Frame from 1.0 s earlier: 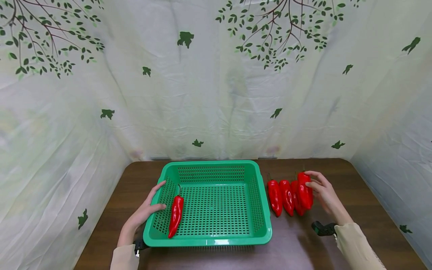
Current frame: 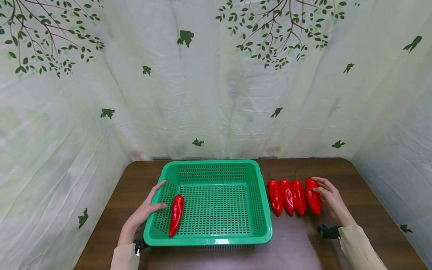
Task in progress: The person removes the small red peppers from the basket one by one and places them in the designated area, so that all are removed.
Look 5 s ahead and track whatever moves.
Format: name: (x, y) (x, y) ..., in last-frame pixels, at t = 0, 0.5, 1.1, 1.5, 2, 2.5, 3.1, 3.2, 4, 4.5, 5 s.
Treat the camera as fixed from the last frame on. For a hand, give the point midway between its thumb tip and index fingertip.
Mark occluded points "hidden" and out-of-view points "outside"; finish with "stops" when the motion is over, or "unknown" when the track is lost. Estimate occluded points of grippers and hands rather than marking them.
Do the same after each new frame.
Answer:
right hand: (307, 181) (307, 182) (304, 185) (303, 184) (308, 182) (311, 178) (301, 173) (297, 173) (275, 170) (263, 169) (248, 168)

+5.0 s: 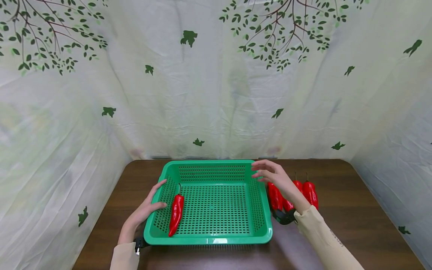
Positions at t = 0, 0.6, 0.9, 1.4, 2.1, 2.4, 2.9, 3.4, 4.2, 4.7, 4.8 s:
right hand: (249, 168) (233, 171) (224, 174) (212, 178) (200, 182) (194, 184) (190, 188) (184, 193) (173, 200) (172, 202) (171, 203)

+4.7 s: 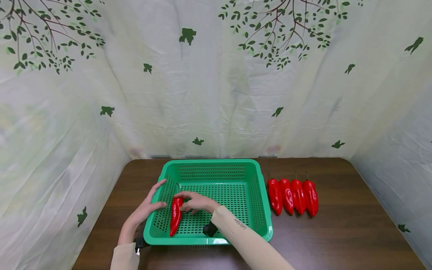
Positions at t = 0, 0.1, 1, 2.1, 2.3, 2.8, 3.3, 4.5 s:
red pepper: (176, 214) (176, 214) (180, 211) (187, 197) (189, 194) (195, 190) (205, 187) (226, 183)
right hand: (171, 202) (170, 203) (172, 200) (178, 186) (179, 183) (186, 178) (196, 176) (218, 172)

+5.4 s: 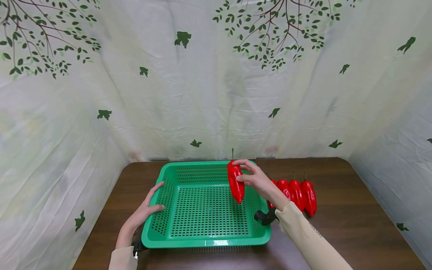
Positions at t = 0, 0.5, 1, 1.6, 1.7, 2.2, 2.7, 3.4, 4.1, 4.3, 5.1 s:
red pepper: (236, 181) (246, 180) (257, 180) (274, 181) (276, 182) (286, 185) (297, 185) (310, 189) (322, 193) (323, 195) (324, 199)
right hand: (229, 171) (239, 170) (250, 170) (268, 170) (270, 170) (279, 172) (289, 172) (304, 176) (315, 180) (315, 181) (315, 185)

